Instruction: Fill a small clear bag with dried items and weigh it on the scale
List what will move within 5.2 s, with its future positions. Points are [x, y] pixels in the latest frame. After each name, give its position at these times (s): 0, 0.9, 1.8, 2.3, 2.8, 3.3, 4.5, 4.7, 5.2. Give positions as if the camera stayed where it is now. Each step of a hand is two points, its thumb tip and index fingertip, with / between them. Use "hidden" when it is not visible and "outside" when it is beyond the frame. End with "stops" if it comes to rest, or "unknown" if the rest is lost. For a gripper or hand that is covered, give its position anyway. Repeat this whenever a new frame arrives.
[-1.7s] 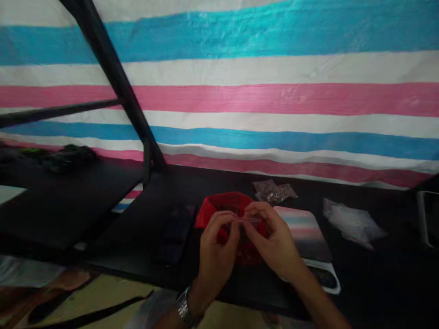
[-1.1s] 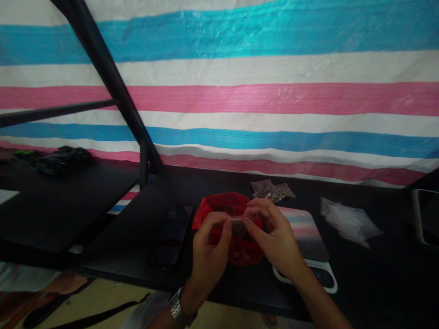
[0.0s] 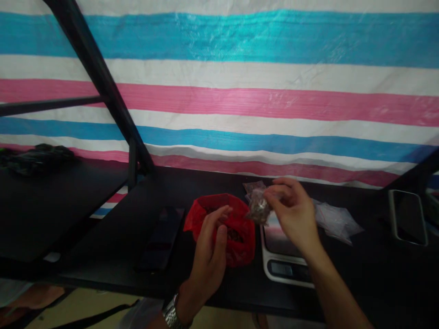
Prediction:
small clear zip bag of dried items: [258, 207] [284, 201] stops
small clear zip bag: hidden [322, 211] [282, 229] [246, 245] [223, 250] [205, 248] [187, 230] [188, 228] [182, 224]
tiny clear scoop cup: hidden hidden hidden hidden [227, 217] [229, 216] [225, 216] [223, 224] [217, 223]
left hand: [220, 222]/[229, 209] [215, 240]/[230, 235] [273, 259]/[262, 231] [256, 244]/[254, 228] [220, 247]/[222, 237] [208, 241]/[206, 226] [194, 217]/[200, 215] [194, 219]/[201, 218] [186, 214]/[193, 212]
right hand: [266, 192]/[273, 183] [320, 219]/[320, 216] [260, 247]/[259, 251] [249, 218]/[253, 225] [250, 223]/[245, 224] [235, 218]/[235, 216] [227, 220]/[225, 216] [224, 225]/[221, 221] [218, 223]/[218, 223]

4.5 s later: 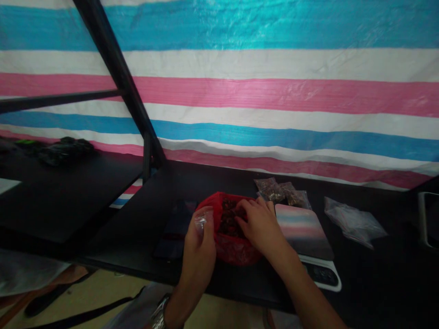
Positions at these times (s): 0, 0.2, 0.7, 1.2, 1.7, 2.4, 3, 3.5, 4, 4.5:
small clear zip bag: [202, 223] [203, 221] [197, 217] [228, 222] [234, 215] [225, 213] [204, 224] [217, 217] [203, 209] [233, 212]
tiny clear scoop cup: [237, 211] [236, 219] [230, 217] [243, 202] [237, 202] [244, 194] hidden hidden [233, 212] [239, 201]
left hand: [210, 210]/[213, 209] [209, 212]/[214, 211] [202, 207]/[207, 205] [235, 214]/[228, 205] [243, 208]/[237, 200] [233, 207]/[225, 200] [210, 214]/[201, 201] [228, 212]/[221, 202] [210, 199]/[203, 191] [239, 209]/[230, 187]
right hand: [239, 215]/[237, 211] [236, 220]/[233, 215] [231, 217]/[231, 217] [249, 201]/[248, 201] [247, 209]/[238, 205] [248, 203]/[242, 194] [236, 206]/[234, 201] [233, 216]/[226, 205] [234, 210]/[234, 203] [245, 202]/[245, 189]

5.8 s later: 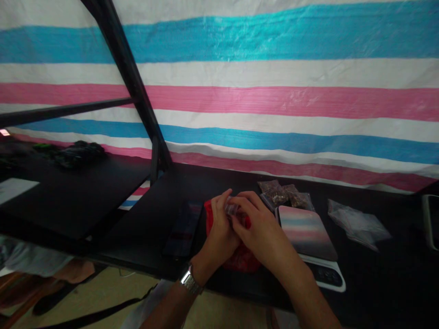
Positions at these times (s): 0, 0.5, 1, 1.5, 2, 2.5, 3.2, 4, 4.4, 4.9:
small clear zip bag: [230, 213] [228, 218] [214, 202] [216, 254] [216, 256] [225, 239] [231, 252] [215, 232] [223, 211] [246, 212]
tiny clear scoop cup: [233, 207] [236, 202] [251, 194] [234, 220] [237, 218] [239, 217] [255, 222] [242, 220] [256, 203] [255, 199]
red plastic bag of dried items: [237, 235] [237, 235] [237, 235] [234, 232] [230, 234] [245, 232] stops
left hand: [240, 218]/[229, 192] [241, 215]/[234, 199] [225, 200]/[215, 192] [226, 245]/[215, 237] [223, 251]/[219, 242] [235, 231]/[228, 225] [241, 244]/[233, 238] [229, 223]/[217, 218] [235, 207]/[224, 196] [252, 213]/[249, 200]
right hand: [236, 216]/[224, 203] [243, 211]/[232, 197] [253, 203]/[249, 192] [236, 222]/[231, 217] [231, 234]/[227, 229] [246, 227]/[242, 226] [257, 225]/[252, 220] [247, 221]/[242, 219] [260, 201]/[257, 197] [258, 205]/[258, 189]

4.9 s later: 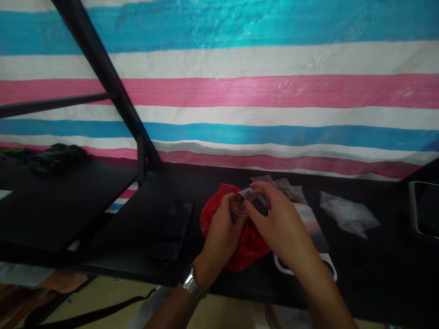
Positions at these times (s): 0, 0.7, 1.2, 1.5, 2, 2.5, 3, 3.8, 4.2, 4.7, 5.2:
small clear zip bag: [237, 209] [198, 216] [208, 229] [197, 225] [212, 216] [227, 210] [200, 216] [198, 221] [217, 215] [217, 211] [207, 213]
tiny clear scoop cup: [245, 196] [240, 214] [230, 214] [223, 216] [234, 209] [232, 197] [230, 217] [224, 216] [226, 199] [230, 191] [235, 207]
red plastic bag of dried items: [235, 228] [235, 228] [228, 229] [228, 229] [231, 228] [231, 228] [231, 228] [224, 228] stops
left hand: [243, 211]/[240, 198] [212, 206]/[198, 198] [219, 220]/[213, 218] [210, 210]/[204, 210] [220, 208]/[213, 203] [232, 210]/[228, 196] [212, 204]/[199, 200] [208, 211]/[198, 204] [225, 209]/[218, 200] [226, 205]/[216, 196] [216, 206]/[207, 200]
right hand: [248, 202]/[247, 186] [243, 214]/[238, 210] [231, 215]/[229, 211] [229, 219]/[227, 217] [239, 205]/[239, 204] [240, 206]/[231, 194] [239, 216]/[234, 214] [228, 214]/[227, 214] [232, 204]/[231, 197] [238, 202]/[232, 195] [236, 207]/[233, 204]

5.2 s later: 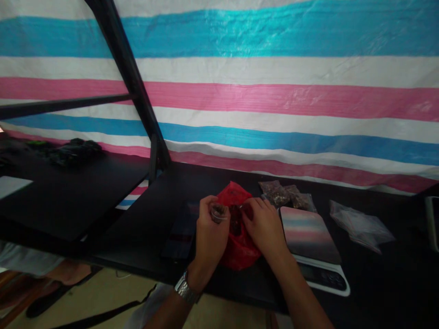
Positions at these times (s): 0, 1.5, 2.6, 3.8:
small clear zip bag: [218, 214] [238, 226] [235, 238] [282, 200]
left hand: [227, 208]/[218, 201] [232, 208]/[234, 215] [230, 220]/[226, 229] [253, 250]/[246, 230]
right hand: [246, 211]/[243, 208] [244, 203]/[238, 202] [238, 212]/[237, 212] [294, 188]/[296, 190]

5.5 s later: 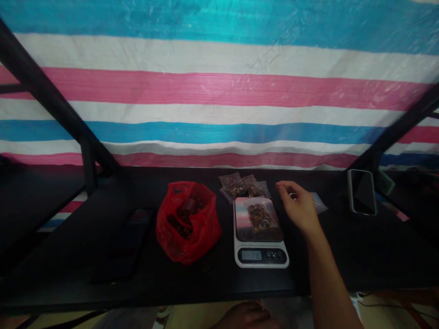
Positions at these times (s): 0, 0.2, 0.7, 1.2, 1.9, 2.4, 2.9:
small clear zip bag: [261, 218] [261, 218] [261, 218] [257, 214] [196, 226] [192, 231] [191, 220]
left hand: outside outside outside [245, 307]/[249, 303] [190, 219]/[207, 229] [189, 222]/[207, 233] unknown
right hand: [278, 186]/[274, 185] [271, 189]/[267, 190] [264, 192]/[259, 191] [259, 191]/[260, 185] [193, 199]/[191, 201] [184, 211]/[181, 215] [193, 203]/[199, 197]

